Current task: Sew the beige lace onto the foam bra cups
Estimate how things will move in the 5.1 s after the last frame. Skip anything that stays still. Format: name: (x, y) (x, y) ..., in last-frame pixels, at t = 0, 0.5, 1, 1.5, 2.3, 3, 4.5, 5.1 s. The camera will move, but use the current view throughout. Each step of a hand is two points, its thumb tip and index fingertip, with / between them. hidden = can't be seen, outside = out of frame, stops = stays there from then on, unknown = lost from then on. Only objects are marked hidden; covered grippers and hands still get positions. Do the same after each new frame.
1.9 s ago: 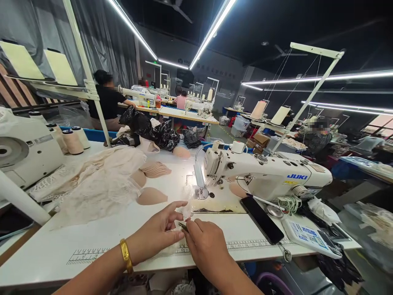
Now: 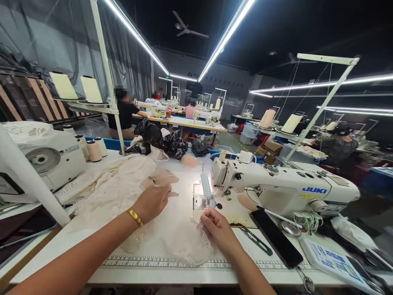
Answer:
beige lace piece: (175, 241) (198, 245) (194, 219) (198, 213) (200, 207) (199, 204) (193, 186) (194, 186)
beige foam bra cup: (170, 221) (189, 250) (191, 205) (201, 206) (204, 205) (205, 205) (204, 202) (203, 201)
left hand: (167, 198)/(169, 200) (198, 234)/(198, 216) (180, 204)/(179, 207) (191, 213)/(194, 218) (197, 208)/(197, 216) (200, 210)/(199, 218) (205, 202)/(206, 205) (203, 200)/(202, 202)
right hand: (201, 213)/(204, 222) (201, 221)/(203, 224) (206, 213)/(205, 216) (208, 214)/(201, 220) (213, 212)/(202, 216) (212, 213)/(209, 221) (216, 210)/(209, 212) (215, 210)/(209, 210)

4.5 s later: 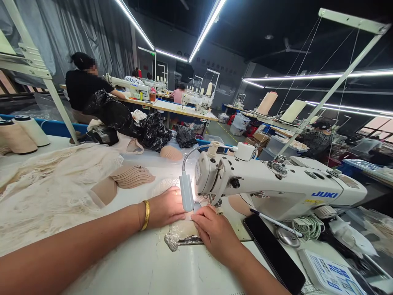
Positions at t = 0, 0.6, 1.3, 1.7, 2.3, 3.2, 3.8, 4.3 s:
beige lace piece: (172, 190) (174, 189) (145, 257) outside outside outside outside (189, 264)
beige foam bra cup: (185, 213) (184, 211) (145, 265) outside outside outside (185, 276) (192, 238)
left hand: (186, 213)/(188, 217) (184, 207)/(184, 210) outside/(159, 281) outside/(147, 285) outside outside/(157, 281) outside (162, 249)/(172, 251)
right hand: (201, 222)/(192, 225) (200, 222)/(191, 222) (159, 278)/(165, 251) outside/(170, 257) outside/(186, 250) outside/(189, 249) (190, 244)/(183, 250) (203, 223)/(192, 227)

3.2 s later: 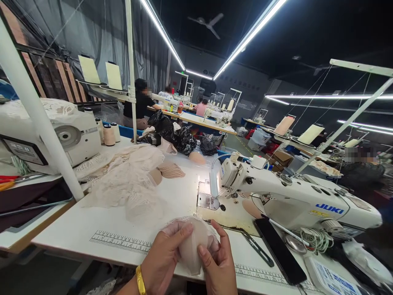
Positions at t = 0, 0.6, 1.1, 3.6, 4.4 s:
beige lace piece: (192, 239) (203, 247) (210, 234) (212, 208) (213, 204)
beige foam bra cup: (193, 244) (210, 234) (212, 218) (212, 205) (214, 205)
left hand: (194, 222)/(198, 223) (193, 240)/(197, 245) (191, 221)/(198, 223) unknown
right hand: (202, 245)/(212, 222) (213, 219)/(208, 222) (221, 211)/(213, 211) (224, 208)/(219, 203) (228, 206)/(222, 210)

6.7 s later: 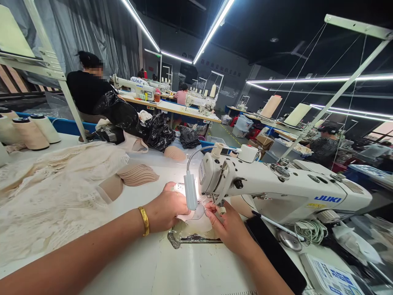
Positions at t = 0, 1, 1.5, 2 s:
beige lace piece: (193, 215) (195, 218) (190, 216) (184, 195)
beige foam bra cup: (193, 215) (195, 220) (191, 220) (185, 198)
right hand: (210, 211)/(206, 208) (211, 212)/(206, 211) (203, 229)/(196, 233) (204, 219)/(196, 217)

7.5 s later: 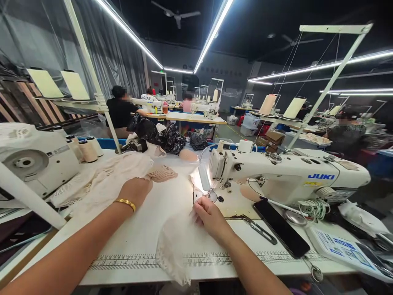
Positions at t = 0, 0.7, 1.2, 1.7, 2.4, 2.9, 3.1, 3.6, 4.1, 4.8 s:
beige lace piece: (177, 242) (178, 247) (180, 217) (201, 210) (199, 210) (200, 209) (200, 209) (202, 206) stops
beige foam bra cup: (147, 179) (171, 238) (169, 219) (196, 206) (200, 199) (201, 198) (201, 197) (205, 193) stops
left hand: (147, 187)/(149, 189) (182, 218)/(183, 213) (181, 206)/(179, 199) (193, 219)/(190, 222) (193, 205)/(193, 213) (194, 204)/(195, 213) (197, 204)/(198, 213) (202, 198)/(206, 202) (204, 196)/(203, 203) (205, 194)/(205, 201)
right hand: (194, 202)/(196, 211) (184, 219)/(190, 224) unknown

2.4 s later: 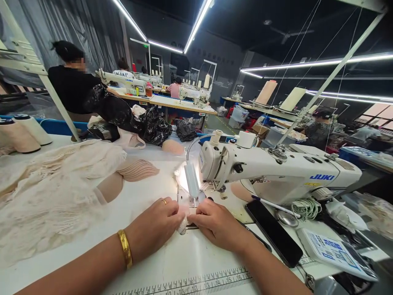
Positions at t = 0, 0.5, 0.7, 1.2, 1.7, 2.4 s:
beige lace piece: (183, 221) (184, 221) (184, 221) (187, 216) stops
beige foam bra cup: (185, 213) (185, 213) (186, 212) (192, 205) stops
left hand: (175, 216)/(174, 226) (176, 215)/(177, 226) (181, 215)/(182, 226) (188, 205)/(193, 211) (190, 202)/(189, 210) (191, 200)/(191, 207)
right hand: (200, 218)/(190, 222) (200, 219)/(191, 224) (197, 218)/(190, 222) (201, 211)/(196, 214) stops

